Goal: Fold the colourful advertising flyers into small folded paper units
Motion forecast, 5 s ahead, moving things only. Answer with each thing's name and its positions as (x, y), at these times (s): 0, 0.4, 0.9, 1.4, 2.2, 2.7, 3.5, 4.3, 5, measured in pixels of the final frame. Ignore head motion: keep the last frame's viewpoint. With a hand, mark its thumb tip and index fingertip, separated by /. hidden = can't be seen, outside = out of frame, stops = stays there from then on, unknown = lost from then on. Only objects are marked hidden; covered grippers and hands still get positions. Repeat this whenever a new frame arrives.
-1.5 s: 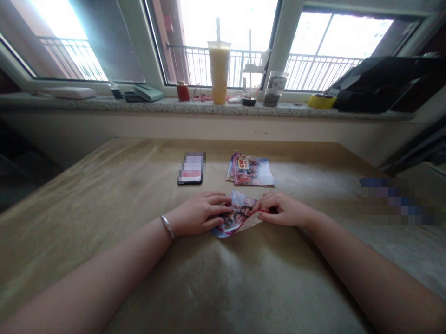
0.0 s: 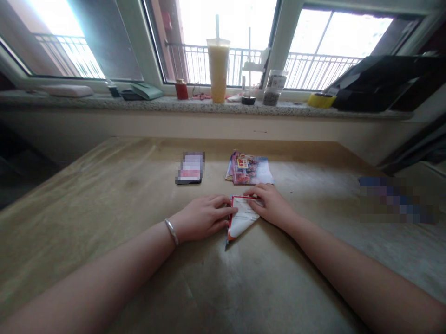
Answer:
left hand: (230, 223)/(239, 212) (229, 221)/(238, 212) (229, 220)/(238, 209) (229, 218)/(238, 209) (233, 213)/(238, 202) (235, 216)/(238, 201) (234, 217)/(239, 206) (235, 215)/(238, 208) (236, 207)/(235, 210)
right hand: (249, 201)/(244, 199) (247, 211)/(237, 202) (245, 210)/(235, 199) (244, 208)/(234, 199) (244, 208)/(235, 200) (244, 208)/(238, 196) (244, 208)/(234, 198) (244, 209)/(235, 196) (245, 209)/(241, 198)

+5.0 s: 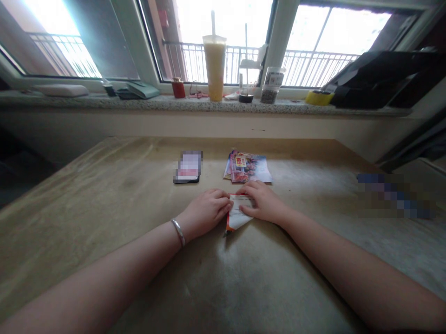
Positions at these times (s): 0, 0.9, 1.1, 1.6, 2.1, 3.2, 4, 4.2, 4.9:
left hand: (233, 206)/(232, 209) (234, 219)/(233, 208) (235, 219)/(234, 208) (236, 220)/(236, 207) (236, 220)/(241, 205) (238, 224)/(240, 205) stops
right hand: (242, 207)/(238, 196) (241, 206)/(234, 196) (242, 205)/(235, 196) (246, 208)/(241, 208) (257, 214)/(251, 217) (251, 218)/(256, 213) (252, 218)/(261, 208) (254, 216)/(262, 206) (262, 206)/(267, 197)

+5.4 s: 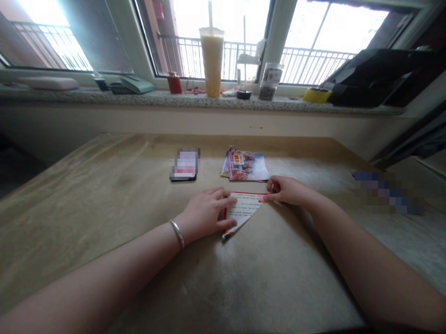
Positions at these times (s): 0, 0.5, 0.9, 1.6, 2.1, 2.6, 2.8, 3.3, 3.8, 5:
colourful advertising flyer: (240, 207) (241, 207) (241, 206) (238, 195) (238, 194) (236, 196) stops
left hand: (236, 222)/(237, 203) (236, 222)/(237, 203) (235, 222)/(237, 202) (230, 208)/(236, 203) (234, 213)/(242, 209) (228, 213)/(235, 210) (226, 211)/(232, 210) (220, 209)/(225, 210) (215, 210)/(221, 211) (205, 207)/(206, 211)
right hand: (265, 199)/(271, 192) (272, 193)/(276, 192) (268, 192)/(269, 193) (248, 207)/(244, 205) (247, 206)/(243, 205) stops

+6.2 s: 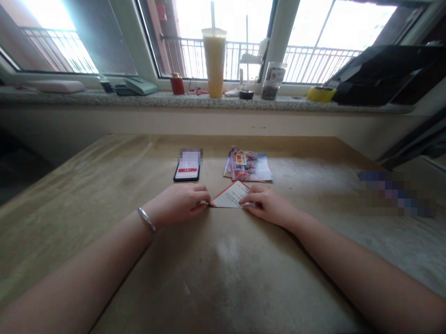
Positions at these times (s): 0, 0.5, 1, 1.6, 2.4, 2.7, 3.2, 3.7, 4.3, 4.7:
left hand: (204, 206)/(209, 205) (221, 218)/(231, 209) (219, 210)/(230, 209) (213, 207)/(219, 211) (209, 207)/(213, 211) (209, 205)/(213, 209) (215, 207)/(220, 194) (216, 208)/(222, 183) (213, 204)/(221, 189) (214, 192)/(216, 192)
right hand: (247, 207)/(239, 205) (248, 208)/(241, 211) (248, 206)/(238, 209) (259, 205)/(249, 211) (276, 202)/(265, 209) (282, 203)/(272, 210) (255, 200)/(249, 195) (252, 201)/(244, 189) (254, 199)/(245, 188) (252, 197)/(242, 189)

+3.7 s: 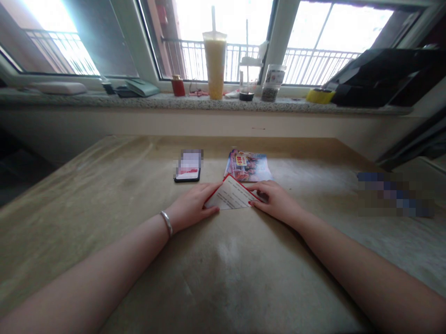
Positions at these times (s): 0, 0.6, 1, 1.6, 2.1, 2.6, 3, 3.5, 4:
left hand: (217, 208)/(223, 184) (214, 204)/(221, 190) (215, 193)/(217, 192) (213, 193)/(217, 196) (214, 195)/(216, 202) (214, 198)/(226, 196) (210, 208)/(225, 201) (211, 212)/(230, 207) (223, 221)/(227, 211)
right hand: (253, 202)/(244, 190) (254, 200)/(245, 189) (252, 198)/(243, 190) (250, 199)/(241, 191) (256, 191)/(248, 184) (250, 200)/(243, 197) (248, 210)/(240, 202) (246, 207)/(241, 209) (243, 208)/(239, 212)

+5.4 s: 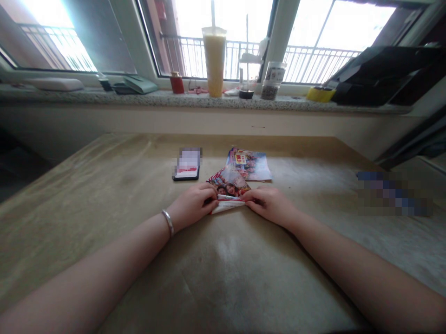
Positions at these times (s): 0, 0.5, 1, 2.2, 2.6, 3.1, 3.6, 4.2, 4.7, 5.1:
left hand: (218, 202)/(217, 204) (218, 197)/(214, 199) (218, 196)/(215, 197) (218, 200)/(218, 201) (220, 204)/(215, 203) (221, 205)/(220, 200) (224, 209)/(224, 201) (229, 216)/(230, 200) (231, 221)/(235, 201) (231, 223)/(236, 201)
right hand: (248, 203)/(241, 202) (245, 204)/(238, 203) (245, 203)/(238, 202) (244, 202)/(237, 200) (244, 202)/(238, 199) (245, 202)/(238, 199) (247, 202)/(244, 202) (255, 200)/(251, 203) (253, 202)/(248, 204) (248, 204)/(238, 205)

